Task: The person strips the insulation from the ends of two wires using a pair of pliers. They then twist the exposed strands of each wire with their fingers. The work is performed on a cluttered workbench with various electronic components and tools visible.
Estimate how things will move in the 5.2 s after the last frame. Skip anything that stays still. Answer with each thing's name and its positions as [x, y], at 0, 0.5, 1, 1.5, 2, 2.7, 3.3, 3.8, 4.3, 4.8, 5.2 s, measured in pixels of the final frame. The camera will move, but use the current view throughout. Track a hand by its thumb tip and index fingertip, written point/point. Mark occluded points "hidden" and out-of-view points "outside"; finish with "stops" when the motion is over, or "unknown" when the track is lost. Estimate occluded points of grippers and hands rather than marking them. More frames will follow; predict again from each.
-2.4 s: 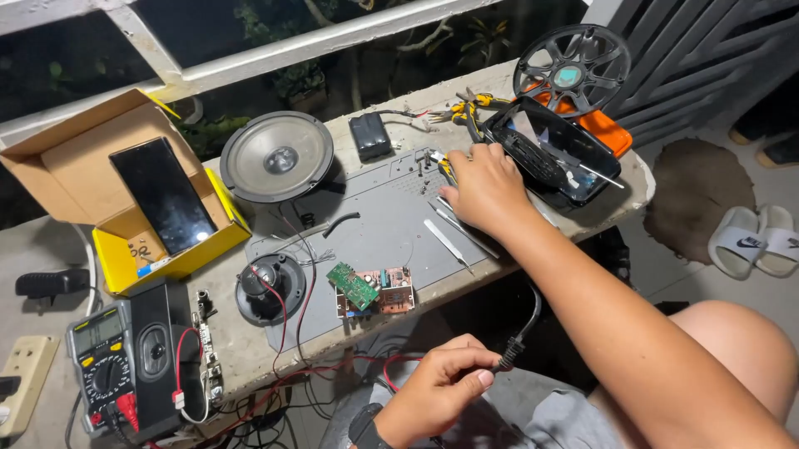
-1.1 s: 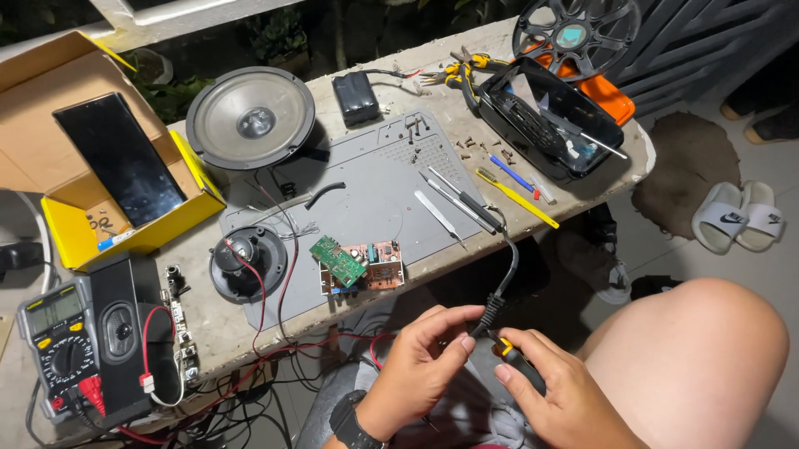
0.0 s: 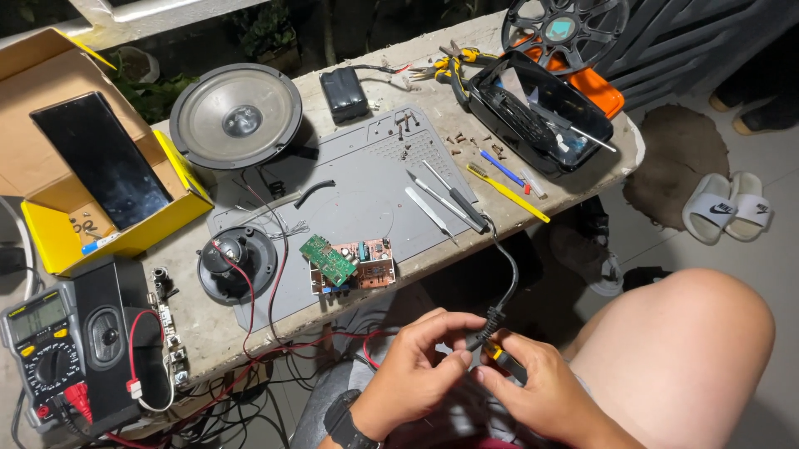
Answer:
yellow and black cutting pliers: [499, 355] [487, 373] [483, 367] [538, 315] [673, 185] [657, 203] [558, 299] [538, 387] [514, 393] [525, 393] [532, 383]
black two-wire cable: [472, 348] [474, 347] [471, 348] [477, 336] [451, 341] [480, 347] [470, 328] [477, 355] [473, 356] [481, 357] [490, 362]
black cable end with ribbed strain relief: [512, 282] [498, 287] [494, 284] [496, 273] [686, 125] [673, 154] hidden hidden hidden hidden hidden
left hand: [465, 353]/[486, 324] [478, 338]/[482, 336] [473, 338]/[480, 332] [478, 343]/[484, 330] [450, 352]/[480, 311] [475, 351]/[486, 349] [468, 340]/[473, 319] [466, 347]/[482, 356] [464, 346]/[477, 358] [445, 359]/[485, 359] [455, 357]/[489, 360]
right hand: [478, 370]/[475, 358] [466, 379]/[476, 379] [472, 378]/[469, 354] [497, 324]/[498, 314] [637, 186]/[624, 178] [628, 201]/[631, 189] [533, 305]/[525, 289] [523, 406]/[503, 377] [504, 414]/[480, 384] [509, 412]/[492, 384] [519, 402]/[505, 359]

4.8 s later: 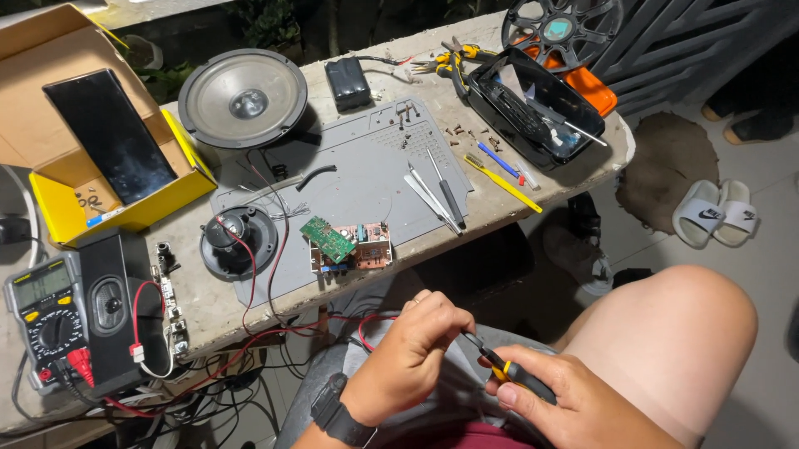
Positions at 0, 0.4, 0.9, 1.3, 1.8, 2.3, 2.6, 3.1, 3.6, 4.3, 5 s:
black two-wire cable: [469, 335] [477, 340] [476, 343] [476, 345] [478, 346] stops
left hand: [435, 338]/[473, 337] [444, 336]/[476, 338] [475, 346]/[487, 339] [478, 350]/[485, 344] [477, 350]/[485, 345] [477, 350]/[484, 346] [478, 351]/[485, 346] [479, 354]/[486, 348] [480, 359]/[488, 351] [471, 348]/[481, 341] [473, 353]/[483, 348]
right hand: [494, 390]/[480, 365] [504, 381]/[493, 341] [507, 376]/[501, 338] [507, 378]/[498, 337] [505, 377]/[497, 338] [502, 379]/[501, 351] [492, 377]/[512, 367] [497, 379]/[501, 357] [495, 384]/[500, 361] [490, 377]/[501, 368] [487, 379]/[513, 380]

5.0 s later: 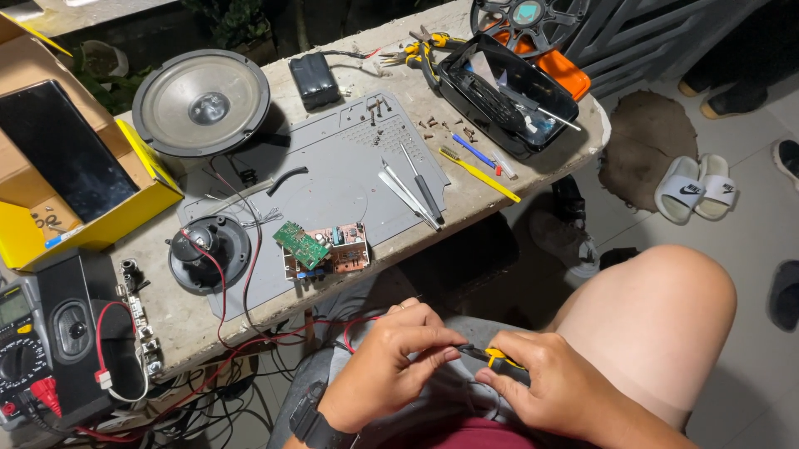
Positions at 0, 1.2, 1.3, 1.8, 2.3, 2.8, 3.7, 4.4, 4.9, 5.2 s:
yellow and black cutting pliers: [501, 362] [492, 318] [493, 322] [498, 367] [525, 390] [538, 353] [499, 392] [529, 317] [537, 279] [514, 289]
black two-wire cable: [463, 349] [447, 319] [452, 314] [450, 325] [464, 327] [477, 317] [432, 306] [419, 289] [449, 313] [454, 324]
left hand: [459, 350]/[469, 345] [446, 323]/[439, 301] [449, 316]/[447, 307] [444, 297]/[448, 311] [457, 278]/[463, 292] [471, 283]/[465, 285] [425, 265]/[428, 276] [432, 289]/[423, 284] [447, 312]/[452, 308] [452, 318]/[462, 321]
right hand: [477, 375]/[502, 373] [452, 318]/[452, 320] [455, 314]/[454, 316] [483, 331]/[458, 319] [490, 336]/[476, 316] [503, 308]/[487, 299] [466, 361]/[450, 342] [475, 306]/[474, 308] [491, 297]/[485, 277] [467, 305]/[471, 305]

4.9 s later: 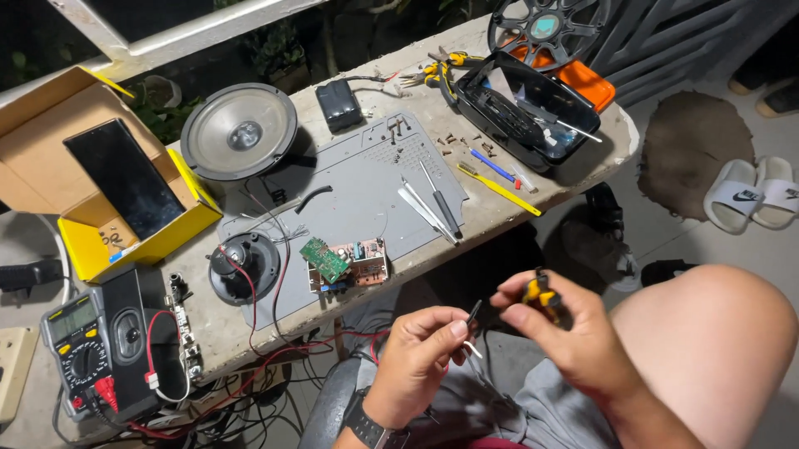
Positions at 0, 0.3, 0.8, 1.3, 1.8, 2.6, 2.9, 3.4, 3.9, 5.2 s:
yellow and black cutting pliers: [544, 297] [523, 309] [529, 292] [527, 251] [476, 199] [480, 194] stops
black two-wire cable: [468, 328] [472, 339] [467, 334] [450, 314] [433, 309] [448, 313] [435, 299] [434, 302] [431, 297] [435, 287]
slim silver craft knife: [431, 213] [431, 213] [431, 213] [431, 213] [431, 213] [431, 213] [431, 213] [425, 187] [432, 211] [479, 266]
black-handled screwdriver: [442, 203] [442, 203] [442, 203] [442, 203] [442, 203] [442, 203] [442, 203] [431, 179] [447, 206] [449, 201]
left hand: [466, 327]/[471, 323] [471, 333]/[480, 336] [480, 345]/[475, 330] [451, 320]/[452, 317] [432, 318]/[431, 312] [452, 321]/[450, 317] [445, 314]/[445, 301] [446, 312]/[437, 311] [431, 299]/[432, 302] [437, 294]/[451, 294]
right hand: [509, 312]/[503, 292] [485, 320]/[489, 321] [493, 301]/[491, 299] [532, 263]/[516, 225] [461, 220]/[476, 191] [460, 300]/[462, 295] [451, 259]/[446, 261] [424, 216]/[423, 206] [472, 226]/[464, 210] [488, 275]/[467, 258]

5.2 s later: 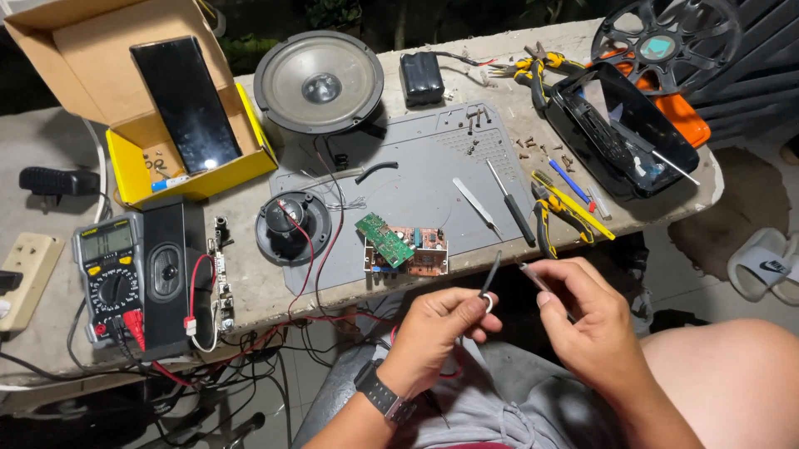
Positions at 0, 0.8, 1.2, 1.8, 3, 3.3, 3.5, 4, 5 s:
black two-wire cable: [483, 292] [469, 276] [471, 283] [474, 284] [478, 277] [474, 274] [474, 273] [476, 268] [481, 282]
slim silver craft knife: [541, 283] [503, 288] [496, 277] [489, 278] [491, 284] [485, 276] [485, 275] [488, 276] [497, 273]
left hand: [486, 301]/[497, 303] [464, 283]/[475, 294] [464, 292]/[472, 299] [470, 288]/[474, 293] [476, 286]/[482, 312] [469, 284]/[471, 304] [468, 283]/[471, 302] [474, 278]/[472, 281] [479, 273]/[495, 286]
right hand: [547, 294]/[529, 272] [512, 294]/[493, 275] [506, 282]/[487, 265] [506, 285]/[488, 266] [511, 298]/[491, 272] [506, 288]/[486, 267] [504, 290]/[485, 266] [510, 297]/[491, 266] [523, 287]/[497, 263]

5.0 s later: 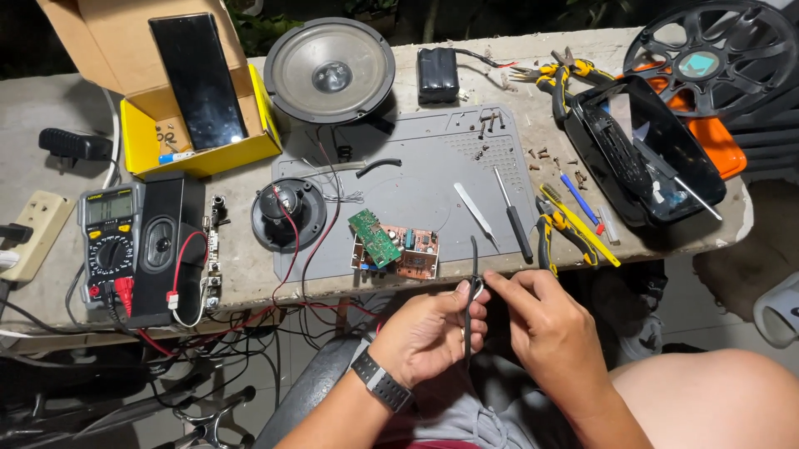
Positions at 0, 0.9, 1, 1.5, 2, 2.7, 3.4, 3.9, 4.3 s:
black two-wire cable: [472, 291] [473, 284] [475, 283] [476, 280] [473, 272] [474, 272] [477, 274] [483, 278] [474, 286]
left hand: [471, 282]/[486, 297] [472, 282]/[476, 289] [475, 281]/[476, 289] [476, 284]/[476, 291] [471, 280]/[471, 285] [472, 284]/[470, 291] [473, 291]/[474, 278] [471, 288]/[473, 281] [461, 297]/[465, 291]
right hand: [514, 302]/[489, 274] [508, 305]/[485, 275] [510, 304]/[485, 274] [518, 305]/[491, 276] [516, 301]/[487, 271] [500, 306]/[488, 275] [502, 307]/[485, 276] [512, 304]/[495, 280] [500, 312]/[483, 288]

